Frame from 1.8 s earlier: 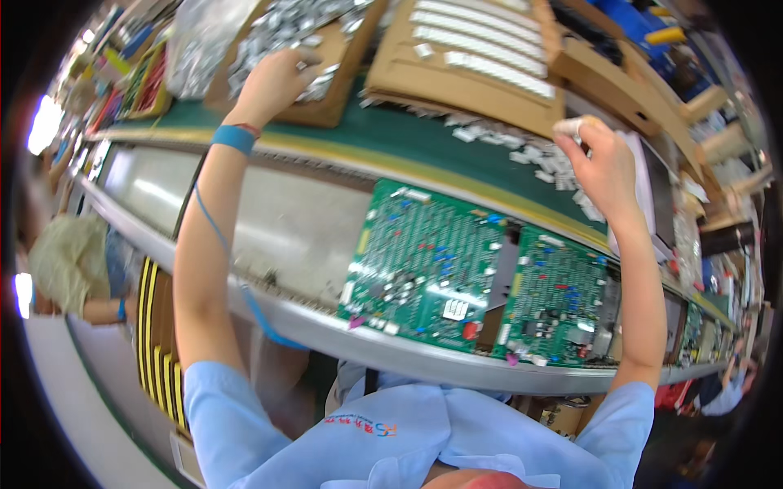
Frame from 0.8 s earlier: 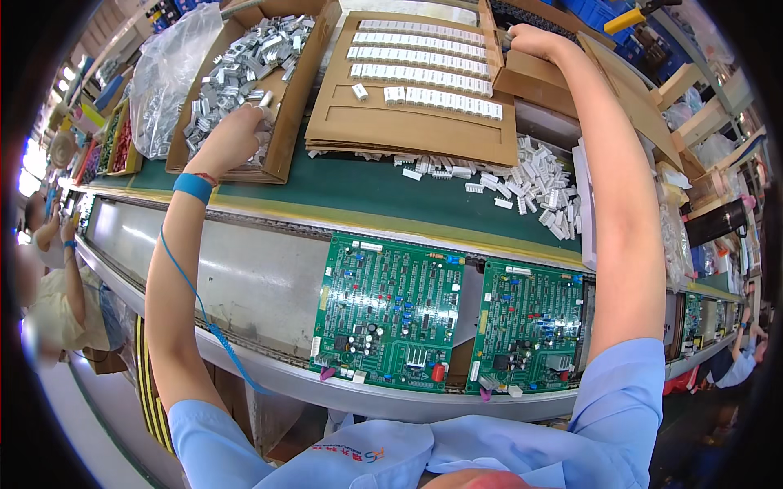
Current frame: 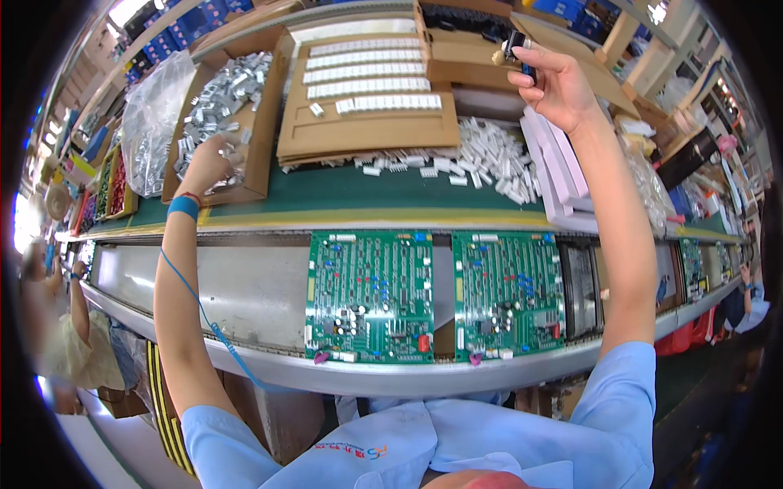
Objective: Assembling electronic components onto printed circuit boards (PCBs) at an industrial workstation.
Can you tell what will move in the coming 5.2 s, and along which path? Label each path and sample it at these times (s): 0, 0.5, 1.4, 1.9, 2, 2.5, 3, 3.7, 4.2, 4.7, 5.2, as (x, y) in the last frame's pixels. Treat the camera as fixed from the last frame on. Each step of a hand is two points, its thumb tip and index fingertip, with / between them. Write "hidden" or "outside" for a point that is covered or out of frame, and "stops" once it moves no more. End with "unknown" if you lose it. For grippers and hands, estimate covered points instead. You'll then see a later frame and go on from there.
black cylindrical capacitor: (514, 45) (540, 236) (495, 337) (501, 334) (501, 334) (501, 334) (501, 334) (501, 334) (501, 334) hidden hidden
black cylindrical capacitor: (527, 71) hidden hidden hidden hidden hidden hidden (550, 252) (466, 295) (350, 299) (333, 320)
small aluminum heat sink: hidden hidden hidden hidden hidden (482, 298) (472, 320) (486, 326) hidden hidden hidden
small aluminum heat sink: hidden hidden hidden hidden hidden (451, 284) (444, 304) (436, 293) (322, 316) (274, 311) (271, 312)
left hand: (239, 157)/(236, 145) (227, 132)/(235, 124) unknown
right hand: (523, 51)/(513, 49) (551, 242)/(526, 214) (506, 344)/(512, 327) (528, 317)/(522, 298) (530, 300)/(524, 285) (530, 265)/(530, 262) (537, 258)/(534, 252) (546, 255)/(536, 229) (472, 308)/(456, 273) (360, 304)/(354, 290) (346, 325)/(342, 311)

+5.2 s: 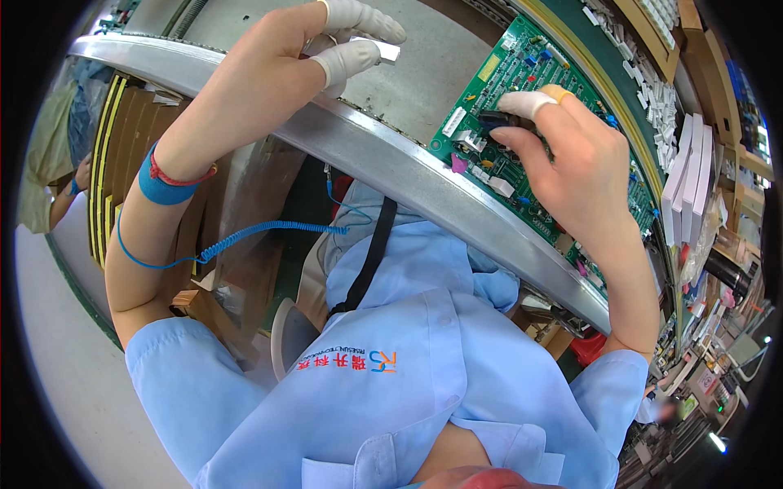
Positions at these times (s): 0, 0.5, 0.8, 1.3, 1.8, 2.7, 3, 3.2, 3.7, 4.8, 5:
black cylindrical capacitor: (499, 120) (495, 158) (495, 158) (492, 162) (513, 169) stops
small aluminum heat sink: (379, 50) (395, 54) (384, 60) (403, 63) (489, 104) (487, 133) (491, 134) stops
left hand: (360, 64)/(385, 36) (366, 59)/(389, 48) (370, 50)/(409, 46) (392, 69)/(423, 53) (470, 102)/(486, 84) (465, 129)/(494, 120) (466, 114)/(499, 103) unknown
right hand: (505, 138)/(518, 118) (505, 178)/(528, 162) (505, 180)/(534, 175) (506, 179)/(530, 169) (584, 201)/(593, 175) (606, 211)/(611, 189) (603, 200)/(609, 183) (626, 210)/(626, 195) (637, 229)/(639, 210) (531, 352)/(538, 348) (589, 365)/(600, 359)

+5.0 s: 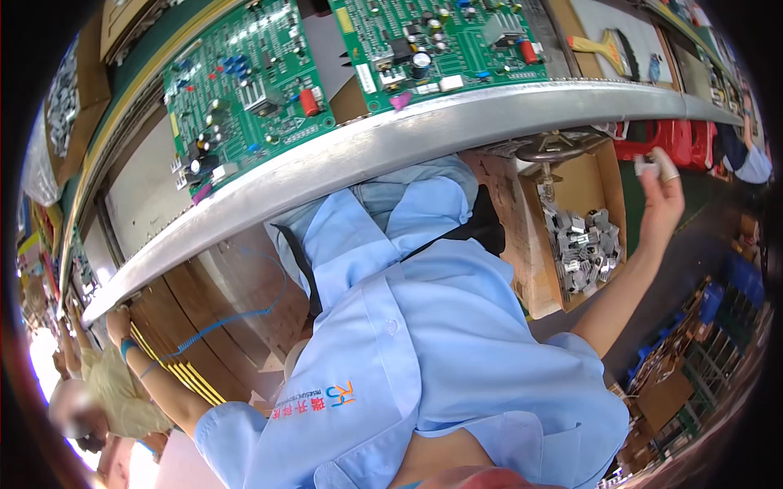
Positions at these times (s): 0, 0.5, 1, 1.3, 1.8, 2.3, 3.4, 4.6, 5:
heat sink with transistor: (645, 165) (472, 56) (457, 60) (454, 62) stops
heat sink with transistor: hidden hidden hidden hidden hidden hidden (604, 215) (635, 23) outside
yellow and black transformer: hidden (84, 317) (72, 261) (103, 174) outside (499, 26) (510, 39) (500, 41) (500, 41)
left hand: (120, 305)/(116, 303) (80, 332)/(76, 322) (58, 265)/(64, 234) (63, 187)/(95, 124) outside (473, 41)/outside (484, 53)/(486, 7) (119, 332)/(115, 329) (144, 336)/(133, 335)
right hand: (644, 171)/(651, 153) (499, 64)/(475, 26) (487, 67)/(468, 49) (489, 75)/(464, 58) (635, 192)/(648, 185) (593, 214)/(606, 210) (600, 213)/(613, 213) (628, 45)/(620, 29) outside

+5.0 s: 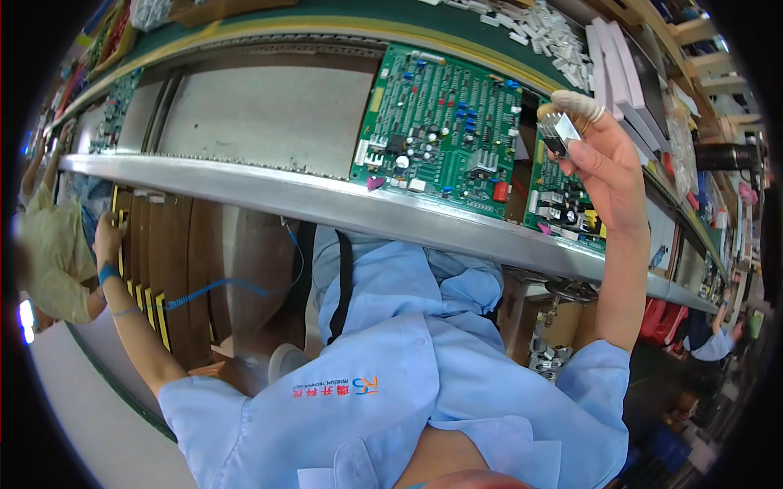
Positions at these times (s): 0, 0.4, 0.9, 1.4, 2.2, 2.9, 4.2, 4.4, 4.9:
heat sink with transistor: (558, 132) (499, 122) (488, 141) (441, 193) (448, 213) (457, 170) (446, 166) (458, 168) (448, 177)
left hand: (121, 223)/(112, 212) (127, 217)/(124, 201) (118, 219)/(118, 205) (354, 215)/(357, 174) (353, 208)/(368, 192) (131, 246)/(124, 242) (134, 278)/(129, 279) (138, 270)/(132, 275) (122, 213)/(120, 207)
right hand: (576, 142)/(555, 102) (514, 129)/(492, 96) (490, 156)/(479, 115) (444, 208)/(425, 157) (452, 238)/(437, 185) (477, 186)/(470, 156) (470, 183)/(453, 155) (477, 180)/(456, 155) unknown

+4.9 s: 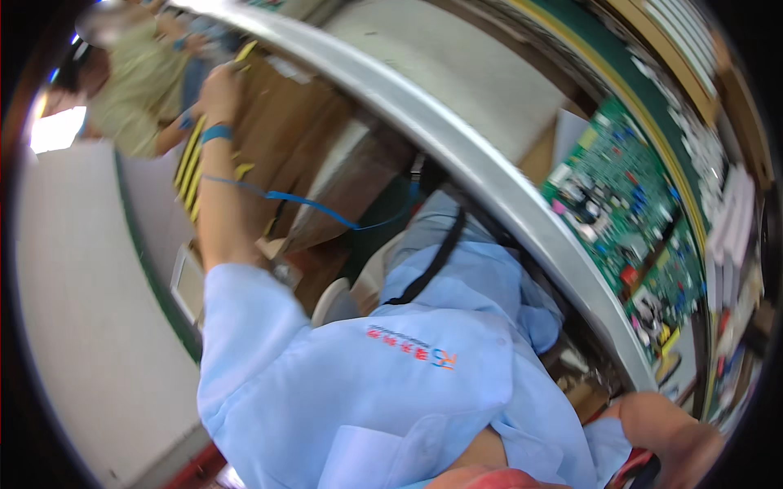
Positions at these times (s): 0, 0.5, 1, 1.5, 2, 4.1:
yellow and black transformer: hidden (207, 93) (239, 70) (208, 49) (708, 246) (683, 311)
left hand: (238, 70)/(237, 64) (208, 96)/(201, 92) (235, 78)/(235, 65) (217, 33)/(223, 24) (634, 187)/(631, 129) (610, 232)/(642, 204)

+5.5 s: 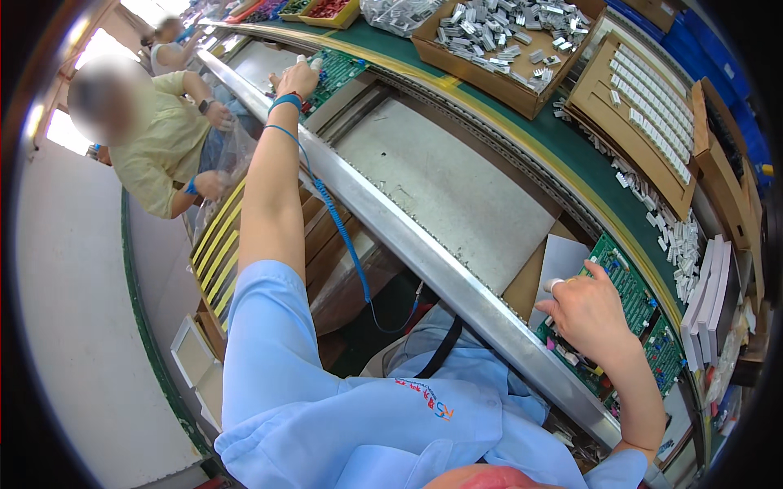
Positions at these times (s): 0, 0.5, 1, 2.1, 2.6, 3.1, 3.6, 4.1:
green circuit board: (606, 320) (633, 338) (658, 385) (674, 409) stops
green circuit board: (661, 351) (672, 375) (680, 418) (685, 427) stops
green circuit board: (330, 76) (334, 84) (425, 151) (585, 301) stops
white plastic connector: hidden hidden hidden (660, 228) (664, 233) (615, 239) (609, 242) (609, 242)
white plastic connector: hidden hidden hidden (622, 173) (616, 173) (592, 160) (593, 189) (536, 286)
left hand: (317, 64)/(303, 65) (336, 62)/(319, 56) (428, 125)/(415, 114) (608, 173)/(618, 172) (612, 182)/(614, 173) (591, 165)/(591, 155) (594, 187)/(592, 183) (529, 286)/(517, 278)
right hand: (542, 307)/(561, 304) (568, 324)/(580, 324) (622, 359)/(629, 362) (661, 253)/(658, 234) (661, 244)/(662, 236) (616, 240)/(619, 237) (643, 238)/(644, 236) (670, 257)/(678, 251)

